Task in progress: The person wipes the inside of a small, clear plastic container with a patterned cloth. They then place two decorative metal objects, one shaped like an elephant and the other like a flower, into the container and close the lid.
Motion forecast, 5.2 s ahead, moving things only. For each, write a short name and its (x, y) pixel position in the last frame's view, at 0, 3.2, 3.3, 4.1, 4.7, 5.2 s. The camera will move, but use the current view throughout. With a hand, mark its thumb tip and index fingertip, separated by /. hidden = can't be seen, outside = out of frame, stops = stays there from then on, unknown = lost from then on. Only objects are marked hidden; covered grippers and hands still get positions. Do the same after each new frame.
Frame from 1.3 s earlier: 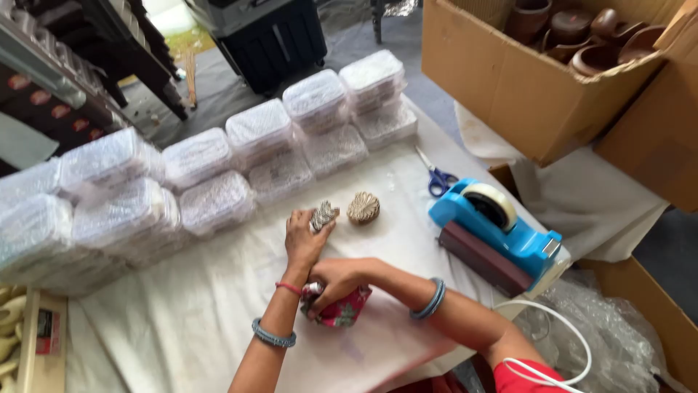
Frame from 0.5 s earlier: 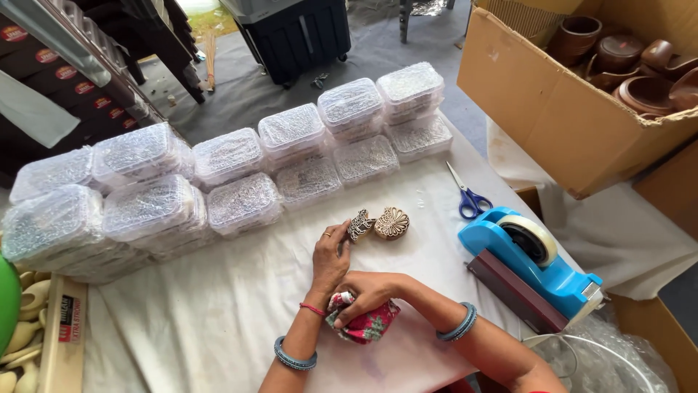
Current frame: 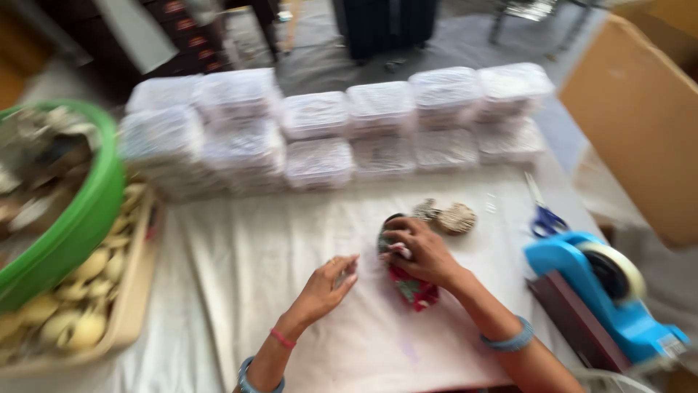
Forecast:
red and green patterned cloth: (408, 273) (394, 259) (393, 254) (454, 264) (384, 249) (382, 251)
right hand: (387, 258)/(386, 236) (383, 248)/(388, 215) (381, 259)/(382, 225) (443, 257)/(444, 237) (385, 262)/(391, 240) (382, 241)/(389, 216)

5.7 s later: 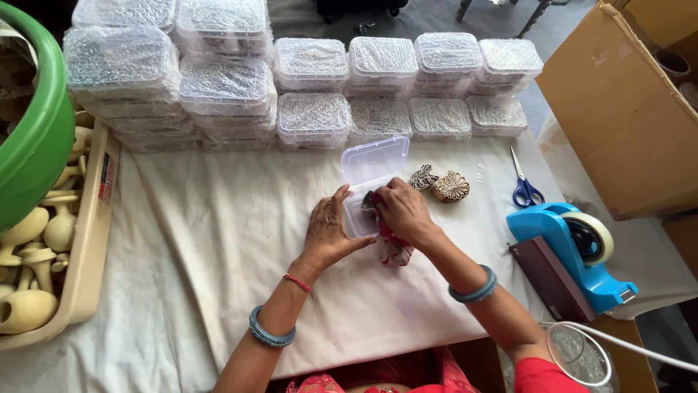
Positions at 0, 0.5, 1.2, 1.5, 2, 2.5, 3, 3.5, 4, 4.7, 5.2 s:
red and green patterned cloth: (389, 231) (393, 227) (373, 214) (379, 205) (375, 205) (394, 210) (374, 206) (375, 214) (377, 215) (360, 219) (375, 234)
clear plastic container with hinged lid: (371, 194) (370, 194) (371, 202) (370, 205) (374, 206) (375, 207) (374, 207) (372, 205) (379, 198) (378, 198) (388, 199)
right hand: (376, 205)/(377, 197) (381, 204)/(377, 195) (363, 193)/(362, 167) (371, 177)/(369, 166) (369, 181)/(360, 161) (387, 187)/(377, 181) (360, 178)/(362, 166) (371, 186)/(381, 184) (380, 233)/(376, 211) (360, 223)/(360, 211) (373, 258)/(363, 243)

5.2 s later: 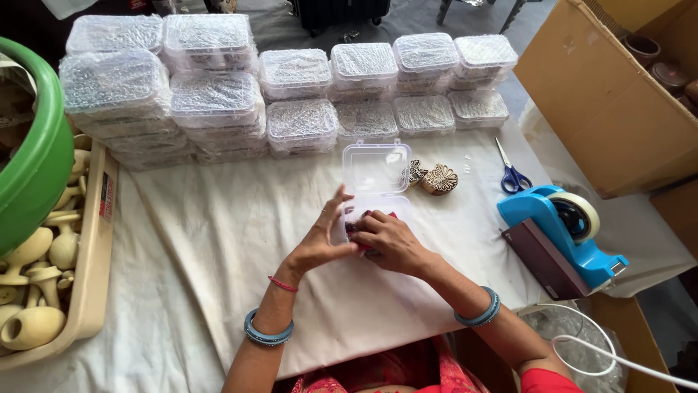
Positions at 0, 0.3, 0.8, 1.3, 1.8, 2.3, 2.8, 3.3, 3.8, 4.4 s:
red and green patterned cloth: (364, 231) (340, 238) (349, 208) (357, 208) (338, 237) (354, 232) (354, 218) (346, 247) (399, 225) (345, 216)
clear plastic container with hinged lid: (374, 196) (359, 198) (354, 201) (361, 211) (357, 208) (343, 202) (356, 214) (358, 213) (325, 197) (330, 202)
left hand: (360, 247)/(344, 185) (332, 206)/(340, 196) (334, 205)/(338, 194) (335, 209)/(338, 197) (322, 207)/(333, 196) (316, 202)/(331, 205) (340, 210)/(344, 202) (333, 220)/(341, 211) (294, 201)/(310, 192) (308, 204)/(326, 198)
right hand: (365, 255)/(354, 241) (342, 258)/(329, 246) (350, 221)/(349, 194) (351, 219)/(357, 222) (342, 237)/(330, 226) (360, 244)/(354, 220) (357, 226)/(362, 202) (342, 256)/(355, 247) (396, 246)/(390, 219) (345, 233)/(337, 210)

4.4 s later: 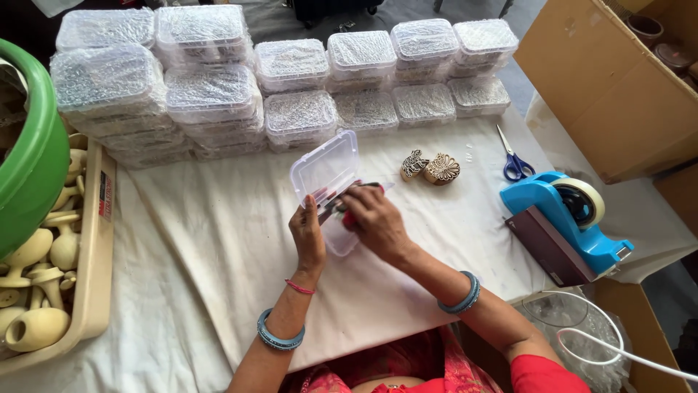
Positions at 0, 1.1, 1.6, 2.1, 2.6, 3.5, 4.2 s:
red and green patterned cloth: (347, 207) (368, 217) (348, 237) (377, 213) (405, 213) (380, 231) (422, 173)
clear plastic container with hinged lid: (332, 194) (363, 208) (355, 199) (315, 192) (317, 193) (375, 220) (366, 156)
left hand: (309, 196)/(327, 190) (350, 208)/(353, 196) (325, 207)/(333, 197) (282, 202)/(304, 190) (283, 198)/(308, 194) (342, 204)/(346, 180) (334, 156)/(346, 150)
right hand: (347, 225)/(338, 202) (364, 219)/(369, 204) (346, 251)/(353, 240) (374, 226)/(385, 205) (402, 215)/(414, 200) (378, 201)/(361, 207) (436, 159)/(406, 155)

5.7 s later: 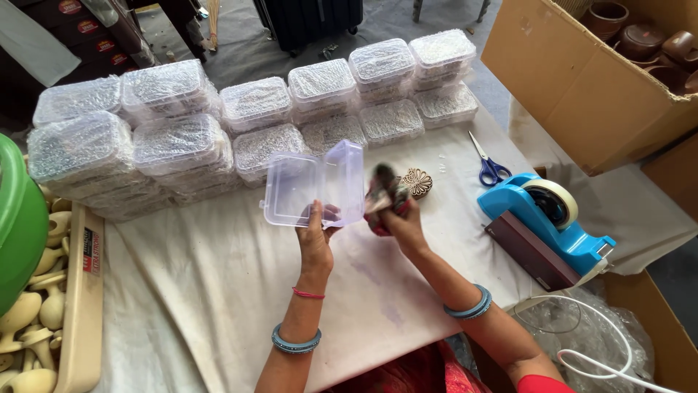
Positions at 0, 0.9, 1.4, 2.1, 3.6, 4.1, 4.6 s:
red and green patterned cloth: (385, 200) (419, 175) (373, 170) (321, 217) (327, 214) (371, 172) (325, 237)
clear plastic container with hinged lid: (322, 189) (343, 225) (358, 230) (344, 238) (344, 240) (320, 220) (335, 244)
left hand: (319, 203)/(329, 208) (317, 211)/(321, 202) (326, 223)/(338, 204) (323, 221)/(318, 212) (321, 222)/(314, 207) (290, 216)/(305, 215) (302, 212)/(319, 195)
right hand: (373, 211)/(376, 198) (419, 181)/(418, 172) (375, 183)/(382, 160) (329, 225)/(324, 201) (337, 216)/(332, 195) (364, 182)/(373, 162) (337, 248)/(320, 221)

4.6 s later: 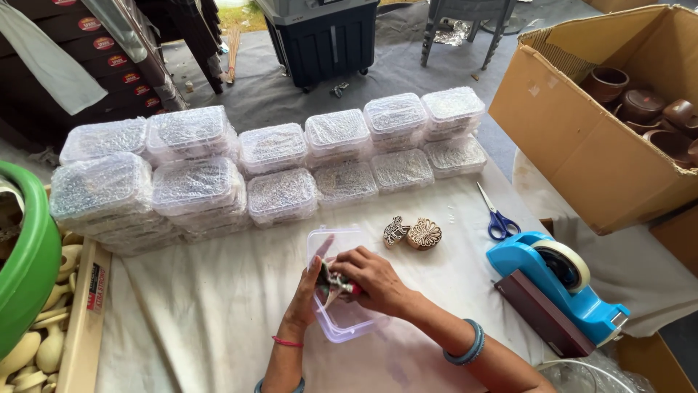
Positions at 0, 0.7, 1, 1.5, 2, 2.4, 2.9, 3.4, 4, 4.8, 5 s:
red and green patterned cloth: (337, 283) (342, 254) (329, 269) (333, 278) (341, 254) (355, 252) (354, 247) (339, 257) (335, 266) (342, 263) (352, 246)
clear plastic container with hinged lid: (346, 289) (355, 298) (350, 292) (351, 297) (361, 301) (351, 287) (360, 294) (360, 297) (351, 295) (348, 280) (355, 276)
left hand: (315, 256)/(331, 238) (315, 258)/(346, 250) (306, 256)/(340, 247) (310, 257)/(340, 248) (318, 258)/(341, 248) (310, 257)/(328, 240) (318, 258)/(340, 243) (315, 259)/(344, 245) (310, 255)/(332, 245) (297, 259)/(317, 238) (305, 258)/(322, 237)
right hand: (348, 294)/(333, 266) (356, 261)/(339, 238) (345, 275)/(327, 258) (347, 284)/(328, 265) (358, 262)/(340, 246) (365, 261)/(356, 241) (370, 254)/(356, 232) (360, 264)/(344, 244) (346, 275)/(331, 263) (358, 273)/(342, 258) (360, 254)/(353, 233)

